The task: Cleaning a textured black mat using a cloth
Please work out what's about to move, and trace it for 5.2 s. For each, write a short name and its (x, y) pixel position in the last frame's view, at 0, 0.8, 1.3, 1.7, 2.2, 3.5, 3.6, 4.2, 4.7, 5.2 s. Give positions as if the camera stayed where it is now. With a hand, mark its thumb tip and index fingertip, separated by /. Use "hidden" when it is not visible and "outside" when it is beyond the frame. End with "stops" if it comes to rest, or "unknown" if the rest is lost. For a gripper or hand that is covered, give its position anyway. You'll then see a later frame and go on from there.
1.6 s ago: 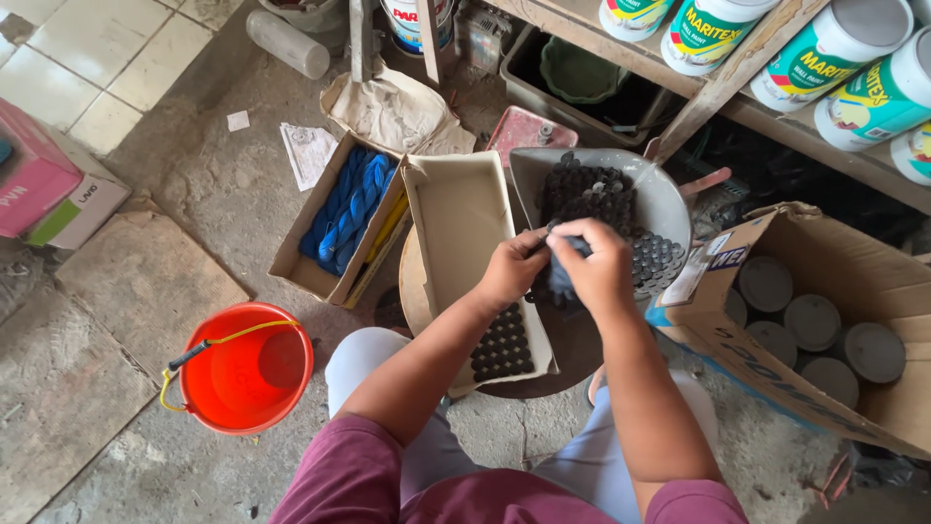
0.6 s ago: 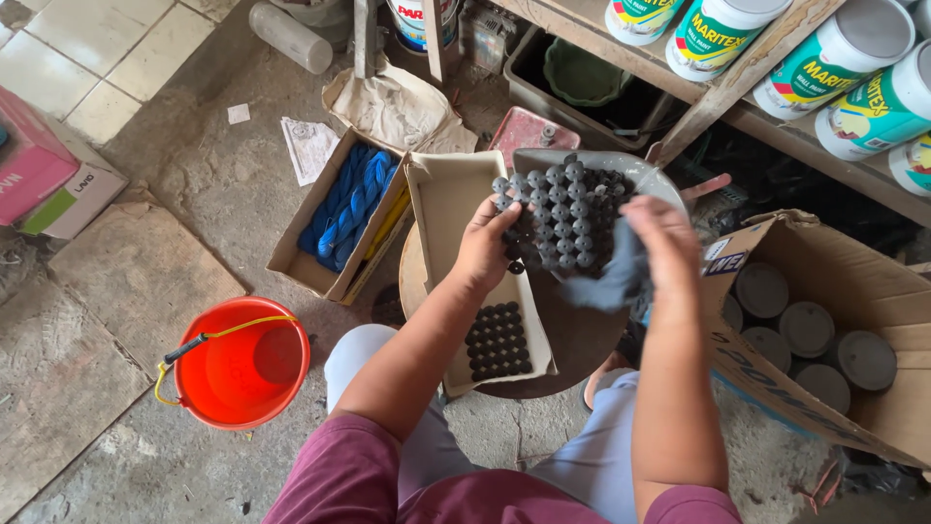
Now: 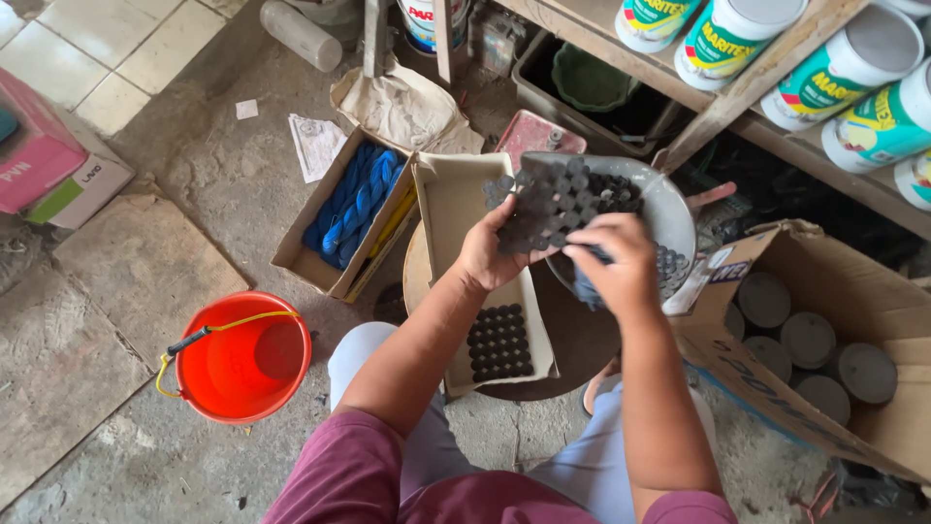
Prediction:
black mat of linked discs: (544, 207) (558, 214) (549, 211) (549, 199) (538, 187) (536, 170) (532, 170) (533, 171) (502, 120) (502, 115)
blue-grey cloth: (588, 277) (614, 254) (600, 249) (589, 246) (571, 294) (544, 261) (558, 250) (458, 262) (519, 223) (522, 238)
left hand: (514, 195)/(538, 199) (527, 208)/(550, 202) (540, 226)/(538, 213) (514, 192)/(538, 190) (491, 181)/(520, 177) (503, 183)/(533, 175) (499, 188)/(515, 189) (535, 207)/(518, 195) (514, 148)/(496, 146) (516, 140)/(499, 140)
right hand: (570, 243)/(573, 236) (703, 207)/(667, 222) (542, 246)/(552, 218) (608, 219)/(608, 223) (586, 225)/(592, 230) (552, 226)/(550, 221) (584, 226)/(585, 214) (609, 210)/(607, 218) (522, 235)/(517, 211) (531, 239)/(537, 235)

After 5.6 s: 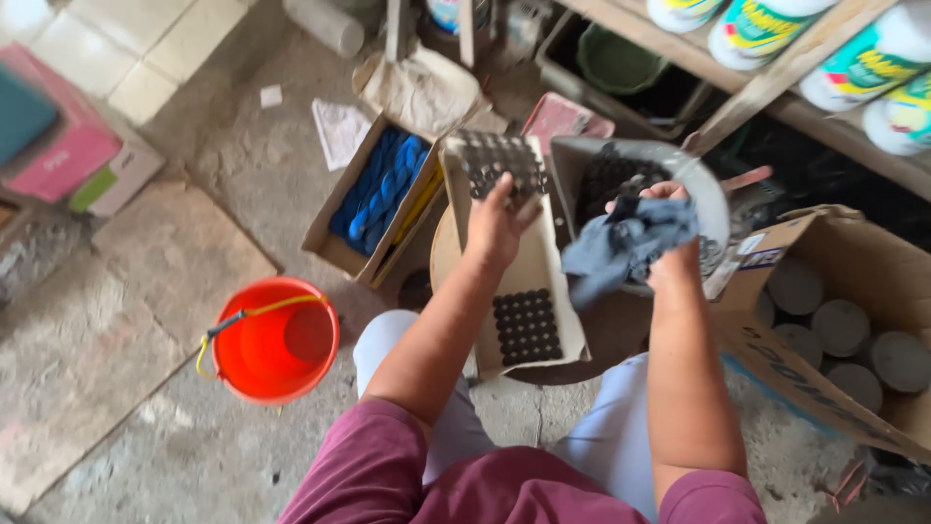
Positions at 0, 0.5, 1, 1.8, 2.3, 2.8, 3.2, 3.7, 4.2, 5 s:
black mat of linked discs: (498, 164) (536, 224) (511, 201) (494, 192) (497, 196) (523, 187) (528, 181) (552, 196) (528, 185) (532, 181)
blue-grey cloth: (628, 245) (615, 239) (591, 219) (545, 226) (554, 237) (564, 254) (549, 284) (555, 283) (566, 276) (556, 269)
left hand: (511, 173)/(502, 171) (557, 237)/(550, 229) (550, 216)/(532, 212) (531, 210)/(507, 202) (526, 209)/(506, 200) (532, 210)/(523, 207) (533, 200)/(519, 200) (557, 215)/(546, 213) (549, 211)/(534, 203) (547, 214)/(535, 207)
right hand: (623, 194)/(623, 203) (614, 212)/(601, 220) (615, 228)/(600, 229) (540, 275)/(553, 227) (584, 228)/(580, 226) (595, 233)/(597, 221) (551, 235)/(569, 218) (558, 231)/(565, 244) (578, 233)/(582, 220) (579, 233)/(570, 234)

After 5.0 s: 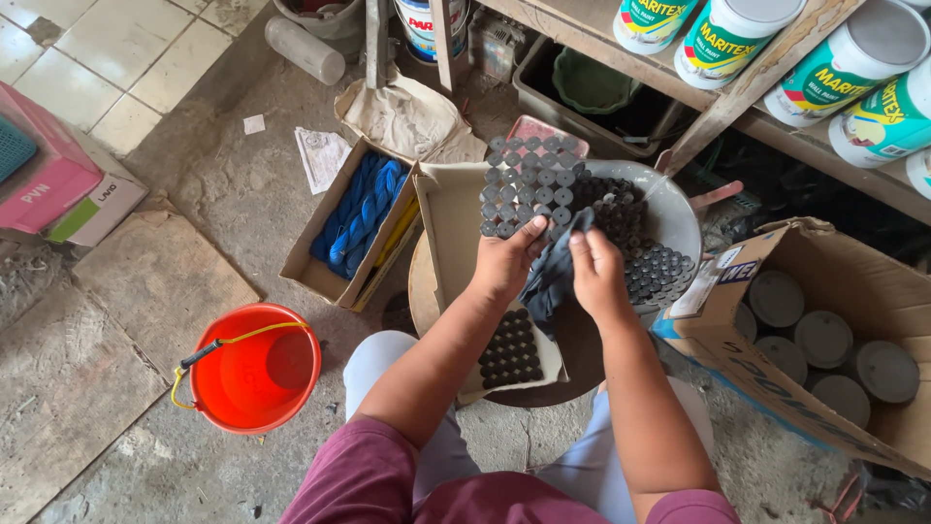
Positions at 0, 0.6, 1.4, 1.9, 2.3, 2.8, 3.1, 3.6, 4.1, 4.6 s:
black mat of linked discs: (529, 186) (534, 195) (549, 192) (540, 198) (549, 201) (554, 201) (557, 207) (554, 209) (559, 212) (569, 222)
blue-grey cloth: (553, 272) (551, 281) (565, 286) (575, 274) (576, 278) (570, 281) (591, 276) (586, 275) (585, 281) (601, 289)
left hand: (544, 218)/(532, 212) (554, 221)/(538, 212) (561, 232)/(551, 225) (550, 228)/(540, 221) (561, 237)/(550, 228) (558, 234)/(553, 232) (562, 237)/(556, 251) (560, 234)/(556, 250) (561, 236)/(557, 251) (572, 245)/(563, 257)
right hand: (576, 238)/(567, 239) (566, 229)/(569, 235) (569, 230)/(580, 233) (621, 218)/(612, 220) (587, 219)/(596, 221) (571, 227)/(588, 229) (624, 213)/(632, 220) (585, 225)/(601, 229) (595, 219)/(607, 223) (644, 209)/(649, 216)

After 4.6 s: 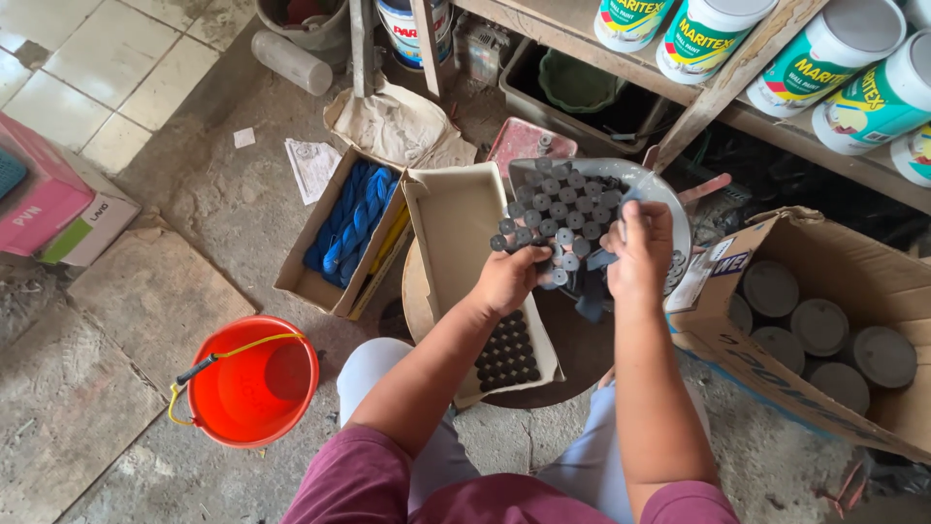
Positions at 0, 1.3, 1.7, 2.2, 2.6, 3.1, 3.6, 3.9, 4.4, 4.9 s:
black mat of linked discs: (556, 218) (554, 212) (566, 226) (548, 255) (547, 250) (549, 254) (551, 258) stops
blue-grey cloth: (592, 284) (590, 283) (593, 286) (596, 233) (592, 299) (613, 274) (603, 299) (603, 285) (612, 279) (598, 293)
left hand: (559, 241)/(552, 253) (552, 242)/(548, 238) (524, 229)/(527, 190) (539, 235)/(534, 230) (537, 232)/(531, 229) (539, 234)/(532, 230) (546, 240)/(539, 235) (549, 245)/(542, 238) (549, 242)/(542, 239) (555, 249)/(550, 242)
right hand: (631, 202)/(636, 209) (632, 208)/(631, 215) (593, 226)/(609, 223) (595, 222)/(609, 228) (579, 233)/(596, 235) (638, 216)/(636, 214) (594, 219)/(606, 219) (621, 213)/(626, 204) (603, 231)/(626, 200) (579, 236)/(591, 229)

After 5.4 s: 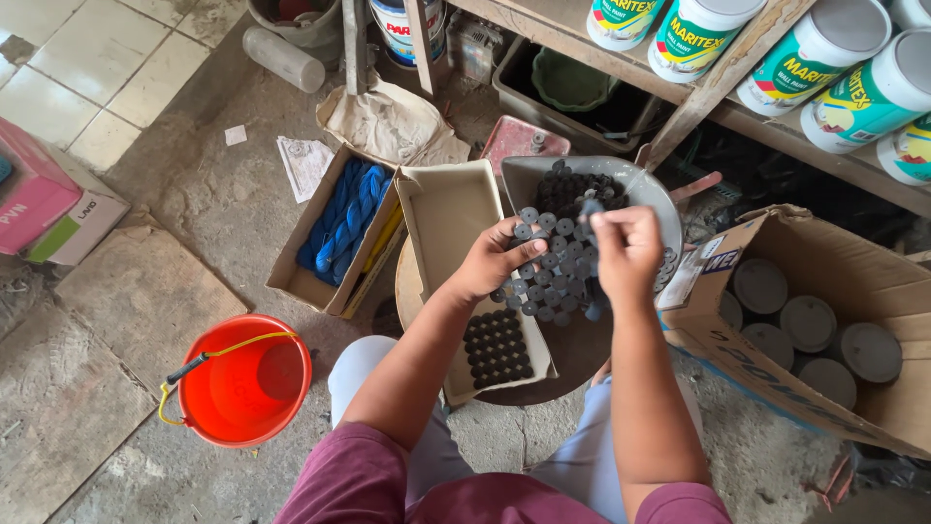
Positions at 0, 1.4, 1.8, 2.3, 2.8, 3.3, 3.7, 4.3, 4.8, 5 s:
black mat of linked discs: (547, 265) (548, 261) (540, 249) (543, 261) (550, 246) (543, 246) (546, 242) (527, 228) (528, 225) (520, 218)
blue-grey cloth: (592, 284) (599, 260) (577, 290) (588, 304) (599, 288) (576, 296) (579, 296) (562, 287) (574, 282) (565, 285)
left hand: (545, 245)/(540, 238) (539, 239)/(533, 233) (533, 227)/(529, 224) (537, 238)/(532, 231) (532, 224)/(527, 222) (527, 224)/(522, 221) (528, 221)/(521, 215) (513, 212)/(506, 205) (510, 207)/(502, 199) (502, 204)/(495, 197)
right hand: (597, 213)/(606, 216) (620, 211)/(629, 209) (559, 230)/(567, 226) (563, 226)/(572, 223) (597, 226)/(602, 226) (558, 230)/(564, 229) (580, 221)/(586, 220) (547, 235)/(553, 234) (585, 226)/(589, 227) (554, 250)/(560, 243)

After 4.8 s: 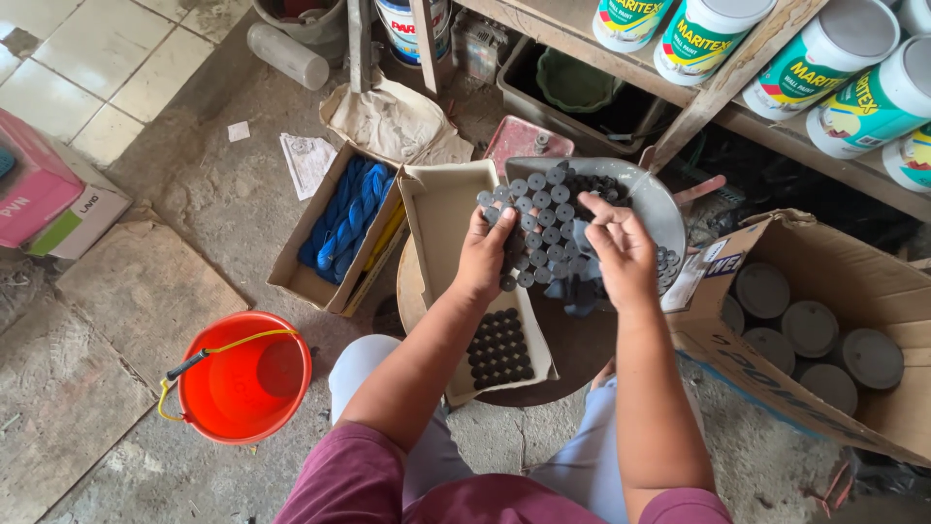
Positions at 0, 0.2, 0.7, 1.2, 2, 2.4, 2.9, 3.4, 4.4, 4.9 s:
black mat of linked discs: (532, 226) (525, 218) (526, 219) (528, 200) (521, 193) (528, 192) (535, 205) (535, 206) (533, 205) (541, 213)
blue-grey cloth: (579, 284) (570, 287) (568, 287) (581, 275) (574, 273) (552, 274) (560, 283) (565, 284) (556, 285) (575, 282)
left hand: (515, 207)/(507, 200) (508, 205)/(500, 197) (508, 208)/(500, 202) (519, 209)/(522, 209) (508, 209)/(512, 206) (528, 222)/(525, 217) (544, 233)/(540, 225) (541, 233)/(536, 224) (540, 230)/(539, 228) (541, 235)/(538, 232)
right hand: (591, 228)/(594, 229) (559, 252)/(565, 244) (547, 242)/(555, 238) (604, 216)/(612, 222) (614, 214)/(623, 214) (560, 225)/(574, 228) (586, 218)/(595, 224) (596, 214)/(607, 220) (552, 223)/(563, 227) (605, 215)/(612, 216)

